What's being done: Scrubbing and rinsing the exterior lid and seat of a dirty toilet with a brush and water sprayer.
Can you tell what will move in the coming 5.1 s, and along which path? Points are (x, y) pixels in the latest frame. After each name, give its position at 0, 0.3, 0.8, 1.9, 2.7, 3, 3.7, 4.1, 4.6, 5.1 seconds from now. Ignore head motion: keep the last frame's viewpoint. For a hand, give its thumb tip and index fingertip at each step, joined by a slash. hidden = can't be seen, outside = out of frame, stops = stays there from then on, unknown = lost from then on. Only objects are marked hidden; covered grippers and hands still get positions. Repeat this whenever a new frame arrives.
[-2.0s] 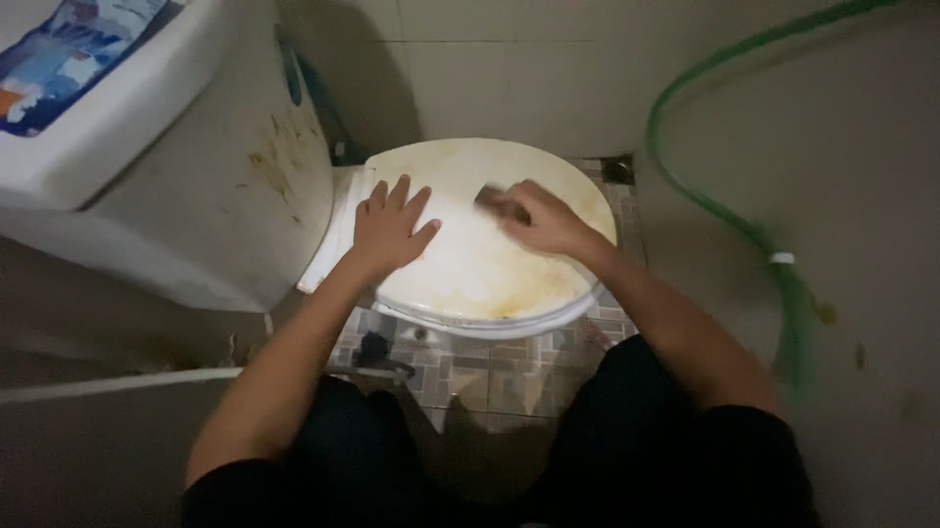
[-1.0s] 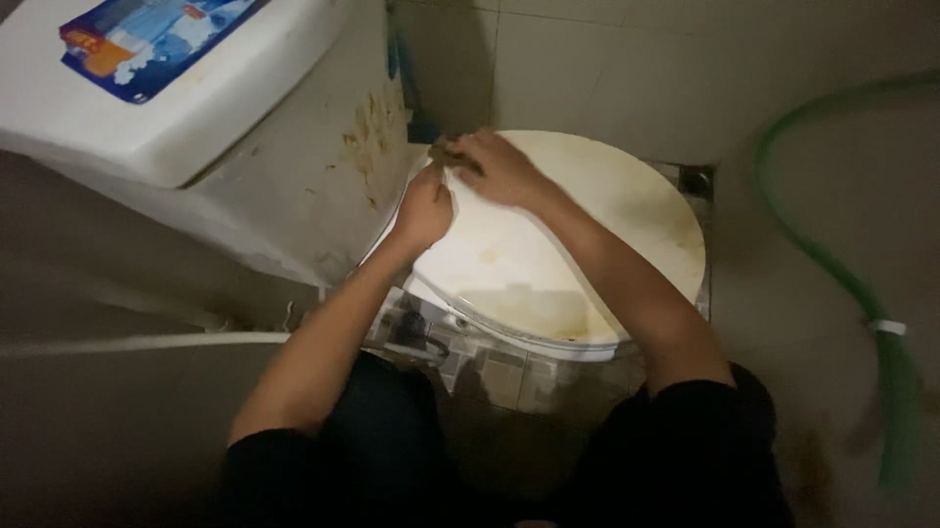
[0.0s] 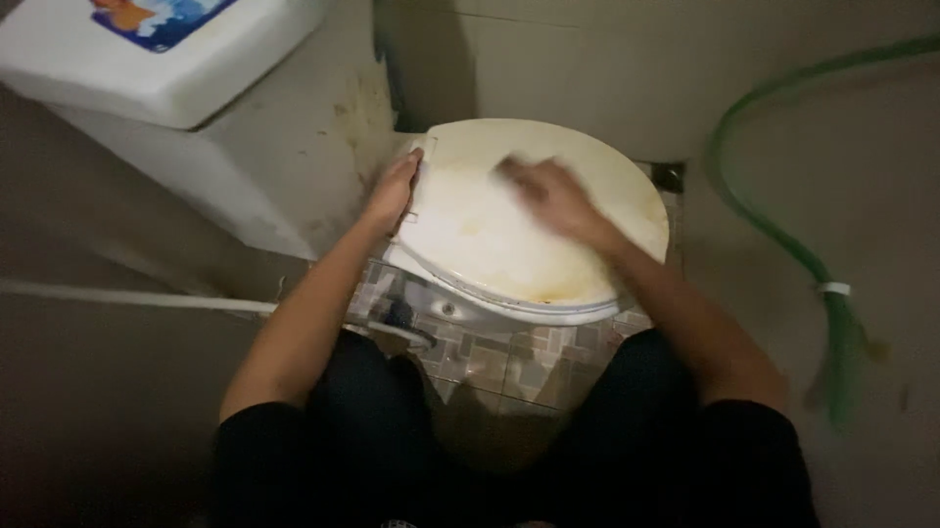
wooden scrub brush with yellow bristles: (515, 175) (460, 137) (477, 169) (593, 250) (586, 188) (576, 217) (576, 224) (527, 232) (538, 264) (439, 206)
left hand: (412, 158)/(425, 155) (391, 163)/(410, 160) (399, 159)/(416, 167) (509, 229)/(489, 191) (489, 201)/(474, 165) (488, 204)/(476, 168) (467, 236)/(468, 210) (462, 216)/(467, 210) (453, 209)/(454, 212) (419, 176)/(409, 170)
right hand: (516, 190)/(499, 169) (449, 151)/(453, 139) (483, 197)/(479, 181) (584, 257)/(586, 253) (581, 207)/(594, 187) (579, 241)/(578, 212) (584, 246)/(597, 223) (533, 254)/(511, 232) (541, 290)/(523, 256) (438, 224)/(428, 201)

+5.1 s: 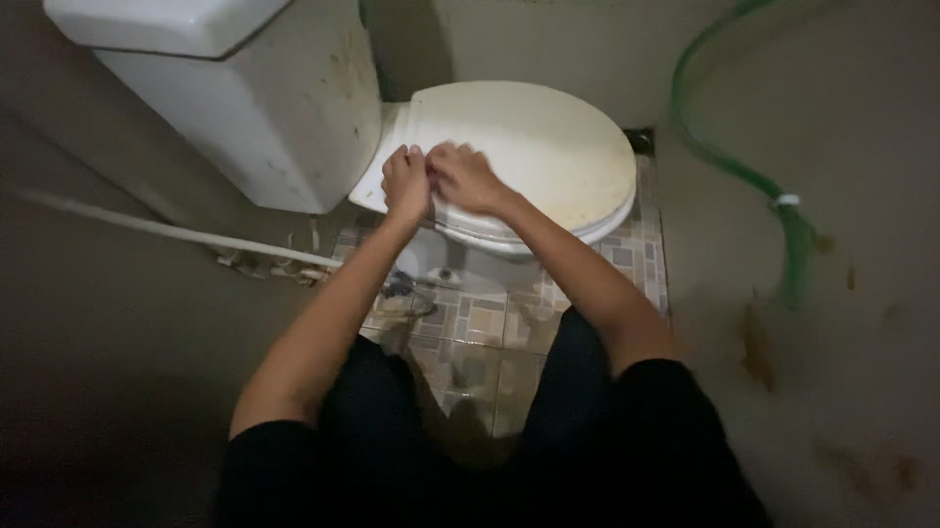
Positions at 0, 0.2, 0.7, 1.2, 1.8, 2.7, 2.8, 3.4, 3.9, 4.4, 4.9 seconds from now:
wooden scrub brush with yellow bristles: (436, 172) (427, 160) (469, 153) (579, 155) (503, 163) (520, 159) (572, 138) (597, 186) (580, 206) (525, 216) (390, 200)
left hand: (416, 147)/(405, 144) (410, 145)/(397, 143) (420, 151)/(421, 159) (443, 170)/(430, 152) (453, 160)/(449, 144) (465, 182)/(457, 148) (467, 182)/(457, 149) (485, 194)/(477, 159) (492, 209)/(487, 169) (460, 214)/(447, 193) (345, 187)/(345, 191)
right hand: (436, 189)/(426, 167) (427, 159)/(416, 143) (477, 178)/(450, 160) (573, 182)/(574, 165) (513, 183)/(494, 156) (546, 162)/(530, 139) (573, 158)/(560, 134) (595, 209)/(594, 186) (572, 232)/(585, 211) (526, 239)/(526, 205) (404, 220)/(396, 194)

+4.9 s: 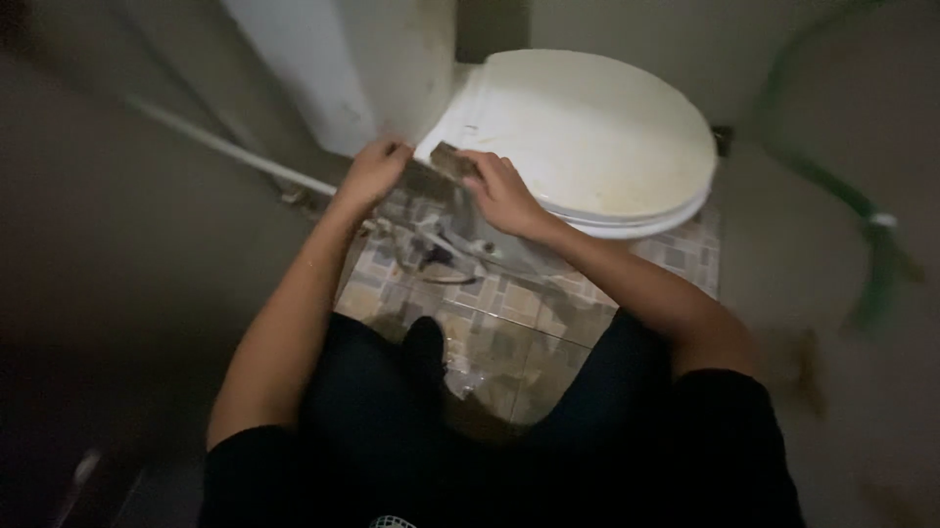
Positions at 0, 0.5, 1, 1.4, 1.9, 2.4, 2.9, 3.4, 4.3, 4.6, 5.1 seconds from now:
wooden scrub brush with yellow bristles: (452, 161) (444, 144) (440, 138) (426, 145) stops
white bidet sprayer with hose: (235, 153) (235, 153) (235, 153) (195, 126) (165, 126) (180, 79) (668, 22) (724, 143) (634, 214) (624, 212) (592, 203)
left hand: (409, 144)/(407, 148) (384, 138)/(396, 147) (380, 136)/(398, 152) (278, 121)/(303, 135) (170, 129)/(199, 125) (234, 114)/(263, 121) (468, 147)/(473, 159) (625, 275)/(629, 276) (557, 189)/(557, 151) (549, 177)/(558, 148) (523, 155)/(513, 117)
right hand: (464, 184)/(459, 156) (457, 134)/(437, 138) (433, 142)/(443, 119) (360, 190)/(356, 164) (351, 211)/(347, 214) (374, 218)/(375, 226) (557, 94)/(558, 48) (740, 123)/(708, 143) (651, 227)/(638, 237) (643, 223)/(630, 229) (610, 215)/(597, 219)

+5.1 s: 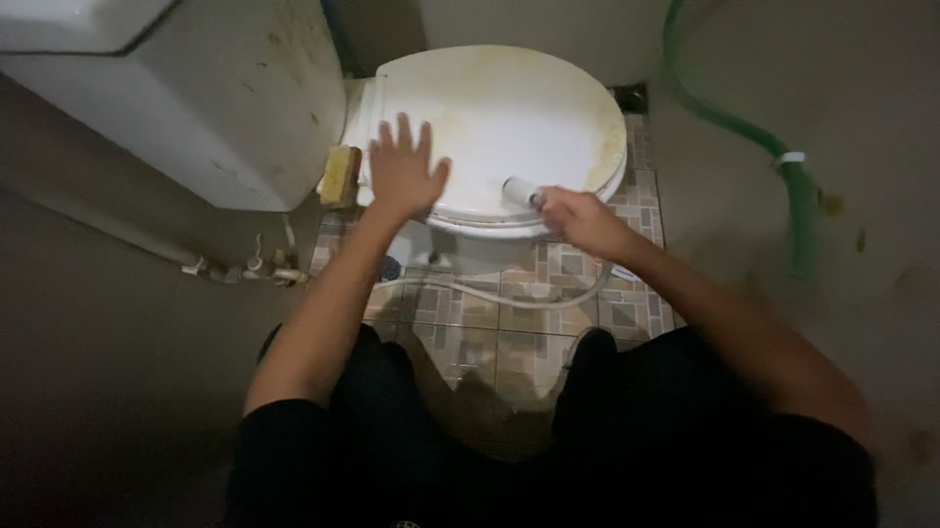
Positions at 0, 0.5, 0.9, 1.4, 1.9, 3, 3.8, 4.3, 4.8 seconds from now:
white bidet sprayer with hose: (524, 194) (474, 178) (444, 195) (478, 170) (456, 183) (481, 151) (453, 134) (416, 161) (426, 163)
left hand: (443, 158)/(423, 120) (435, 156)/(424, 120) (406, 113)/(412, 133) (453, 169)/(469, 139) (433, 152)/(429, 123) (442, 139)/(448, 112) (436, 129)/(474, 155) (394, 148)/(434, 171) (405, 150)/(437, 169)
right hand: (545, 203)/(534, 208) (488, 192)/(476, 183) (464, 205)/(450, 190) (497, 184)/(481, 170) (474, 193)/(462, 174) (499, 160)/(481, 160) (451, 154)/(457, 127) (478, 129)/(481, 97) (460, 148)/(462, 108)

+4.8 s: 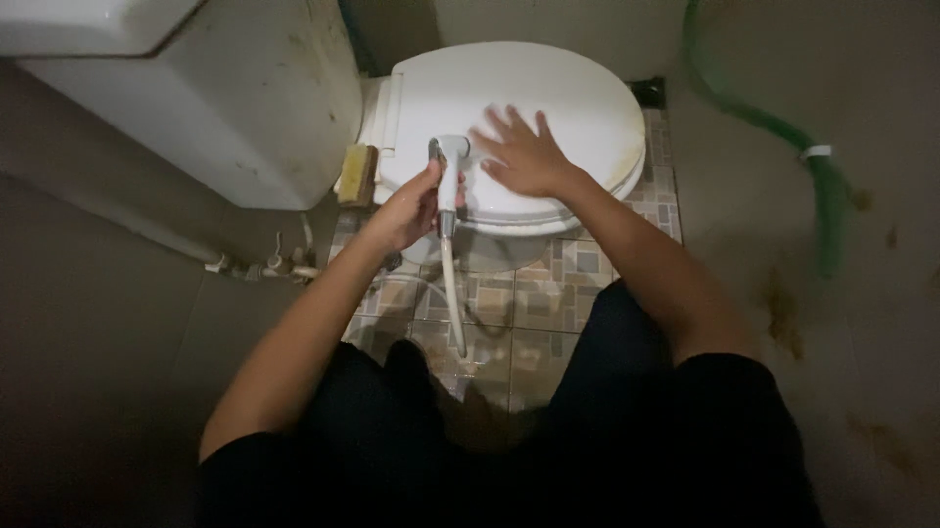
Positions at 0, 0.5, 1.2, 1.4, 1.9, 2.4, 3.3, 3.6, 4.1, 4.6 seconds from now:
wooden scrub brush with yellow bristles: (357, 175) (357, 175) (357, 175) (357, 175) (357, 175) (357, 175) (375, 152) (447, 115) (537, 133) (534, 122)
white bidet sprayer with hose: (448, 169) (504, 178) (502, 181) (491, 174) (473, 164) (459, 172) (509, 130) (517, 130) (575, 136) (567, 150)
left hand: (428, 156)/(459, 175) (487, 169)/(510, 192) (496, 179)/(504, 196) (484, 175)/(497, 188) (470, 163)/(485, 170) (461, 169)/(467, 187) (374, 175)/(368, 133) (431, 114)/(417, 96) (539, 156)/(527, 125) (521, 150)/(529, 123)
right hand: (483, 154)/(486, 113) (556, 157)/(553, 126) (550, 155)/(548, 121) (522, 135)/(547, 92) (485, 149)/(469, 117) (440, 124)/(446, 92) (524, 121)/(511, 146) (528, 124)/(520, 148) (598, 132)/(585, 159) (596, 142)/(569, 163)

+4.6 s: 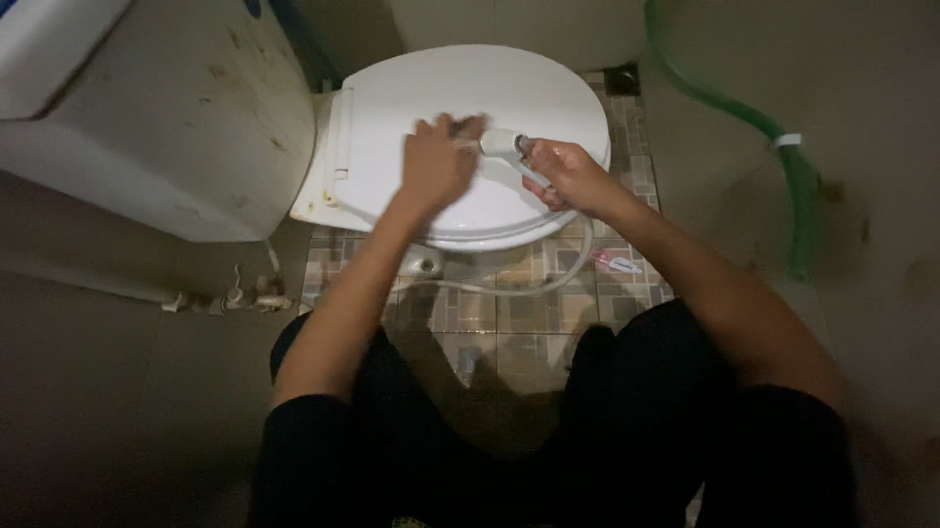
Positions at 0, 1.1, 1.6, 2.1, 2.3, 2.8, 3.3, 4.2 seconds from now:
wooden scrub brush with yellow bristles: (461, 131) (438, 145) (385, 157) (443, 177) (362, 136) (389, 111) (447, 67) (535, 59)
white bidet sprayer with hose: (513, 150) (523, 156) (438, 163) (469, 153) (477, 153) (452, 149) (495, 122) (599, 114)
left hand: (468, 152)/(474, 122) (443, 159)/(442, 131) (401, 173)/(400, 131) (459, 192)/(461, 161) (376, 150)/(374, 120) (405, 131)/(403, 94) (450, 92)/(452, 62) (533, 77)/(531, 55)
right hand: (540, 140)/(518, 163) (548, 150)/(536, 177) (461, 160)/(449, 179) (499, 147)/(478, 158) (502, 144)/(489, 166) (472, 154)/(460, 164) (530, 124)/(508, 133) (625, 110)/(599, 137)

